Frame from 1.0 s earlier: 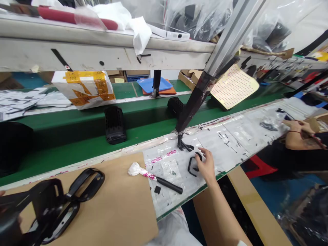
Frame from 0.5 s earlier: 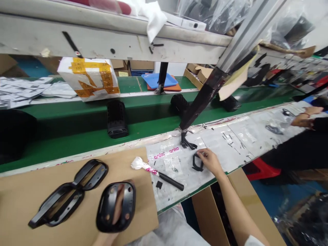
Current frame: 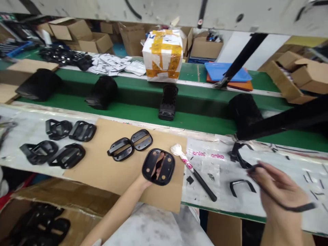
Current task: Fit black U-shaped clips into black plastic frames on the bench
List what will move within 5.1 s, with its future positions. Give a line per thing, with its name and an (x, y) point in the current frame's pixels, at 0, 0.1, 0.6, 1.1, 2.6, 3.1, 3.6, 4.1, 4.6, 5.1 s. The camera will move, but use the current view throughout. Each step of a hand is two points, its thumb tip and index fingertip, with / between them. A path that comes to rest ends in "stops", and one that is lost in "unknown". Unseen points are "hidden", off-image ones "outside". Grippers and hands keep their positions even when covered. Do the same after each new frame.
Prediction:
black slotted plastic frame: hidden (163, 167) (166, 173) (171, 175) (185, 177) (181, 176) (182, 172) (184, 169) (175, 167) (173, 148)
black U-shaped clip: (279, 202) (212, 191) (165, 178) (165, 177) (168, 179) (163, 177) (164, 172) (165, 167) (165, 160) (164, 142)
right hand: (252, 166)/(259, 161) (218, 165)/(222, 163) (175, 161)/(174, 163) (178, 160)/(176, 158) unknown

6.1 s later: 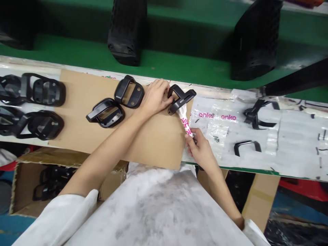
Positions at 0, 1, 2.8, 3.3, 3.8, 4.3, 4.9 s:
black slotted plastic frame: (182, 101) (181, 102) (177, 110) (194, 123) (184, 114) (187, 106) (188, 106)
black U-shaped clip: (175, 90) (172, 95) (163, 108) (174, 123) (177, 108) (179, 99) (178, 102)
hammer with white-wrapped head: (191, 134) (189, 134) (211, 141) (207, 136) (199, 137) (193, 139) (192, 135)
left hand: (175, 94)/(167, 96) (170, 96)/(165, 98) (176, 121)/(165, 131) (169, 133)/(167, 132) (175, 104)/(178, 96) (175, 100)/(182, 86) (172, 104)/(178, 89)
right hand: (185, 133)/(186, 133) (187, 141)/(189, 126) (190, 147)/(198, 139) (189, 140)/(191, 146) unknown

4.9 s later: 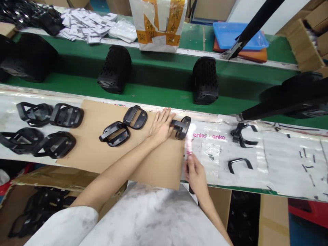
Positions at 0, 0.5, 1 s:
hammer with white-wrapped head: (189, 154) (190, 155) (202, 154)
right hand: (191, 156)/(187, 162) (188, 156)/(185, 161) (201, 155)/(194, 157)

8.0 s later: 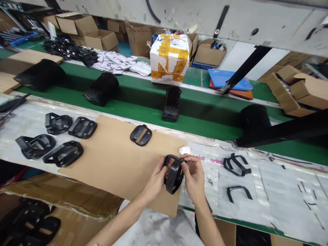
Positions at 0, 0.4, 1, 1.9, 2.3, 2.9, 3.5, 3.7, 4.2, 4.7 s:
hammer with white-wrapped head: (197, 176) (197, 176) (197, 176) (197, 176) (197, 176) (197, 176) (197, 176) (197, 176) (201, 181) (187, 180)
black slotted plastic frame: (173, 173) (174, 171) (182, 179) (180, 176) (180, 177) (189, 170) (180, 165) (178, 150) stops
black U-shaped clip: (173, 176) (164, 173) (166, 178) (164, 176) (164, 177) (172, 165) (172, 155) (172, 141) (171, 146) (172, 147)
left hand: (169, 164)/(169, 158) (165, 159)/(169, 160) (167, 160)/(167, 171) (163, 158)/(166, 168) (165, 160)/(166, 169) (170, 169)/(170, 176) (174, 164)/(173, 167) (172, 146)/(172, 149) (168, 146)/(166, 147) (169, 148)/(174, 136)
right hand: (184, 161)/(184, 161) (169, 182)/(177, 155) (181, 190)/(179, 158) (177, 189)/(178, 157) (181, 186)/(176, 156) (191, 172)/(190, 149) (171, 171)/(182, 148) (183, 169)/(192, 152) (200, 177)/(198, 178) (187, 178)/(181, 175)

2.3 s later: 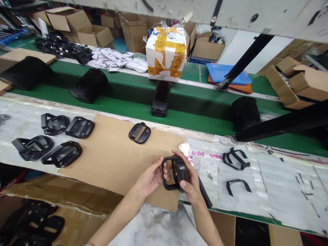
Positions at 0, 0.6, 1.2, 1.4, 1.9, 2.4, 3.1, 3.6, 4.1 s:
hammer with white-wrapped head: (197, 176) (197, 176) (197, 176) (197, 176) (202, 176) (188, 175) (200, 172) (183, 173) (191, 176)
black slotted plastic frame: (180, 174) (189, 166) (180, 161) (178, 147) (177, 150) (179, 148) (182, 147) stops
black U-shaped clip: (164, 174) (171, 162) (171, 152) (171, 138) (170, 143) (172, 144) (174, 144) stops
left hand: (164, 157)/(165, 166) (170, 166)/(170, 172) (174, 161)/(173, 164) (171, 143)/(171, 146) (167, 143)/(166, 144) (169, 145)/(173, 133) stops
right hand: (181, 182)/(175, 153) (191, 168)/(189, 145) (170, 168)/(181, 145) (182, 165)/(192, 148) (200, 172)/(197, 174) (187, 174)/(181, 171) (197, 173)/(190, 177) (188, 174)/(183, 176) (192, 175)/(186, 182)

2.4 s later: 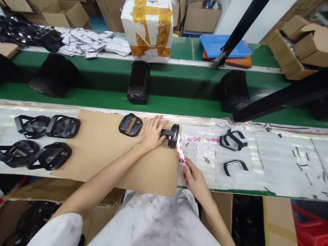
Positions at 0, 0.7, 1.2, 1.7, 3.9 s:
hammer with white-wrapped head: (183, 163) (188, 158) (172, 161) (178, 162) (171, 161)
black slotted plastic frame: (174, 136) (176, 135) (175, 135) (177, 134) (166, 142)
black U-shaped clip: (166, 133) (169, 132) (168, 133) (170, 133) (154, 142)
left hand: (163, 135)/(167, 121) (164, 135)/(165, 119) (164, 135)/(165, 120) (165, 134)/(165, 121) (164, 147)/(159, 160)
right hand: (183, 162)/(177, 158) (192, 160)/(187, 164) (184, 161)/(180, 163) (188, 162)/(183, 168) (171, 160)/(173, 161)

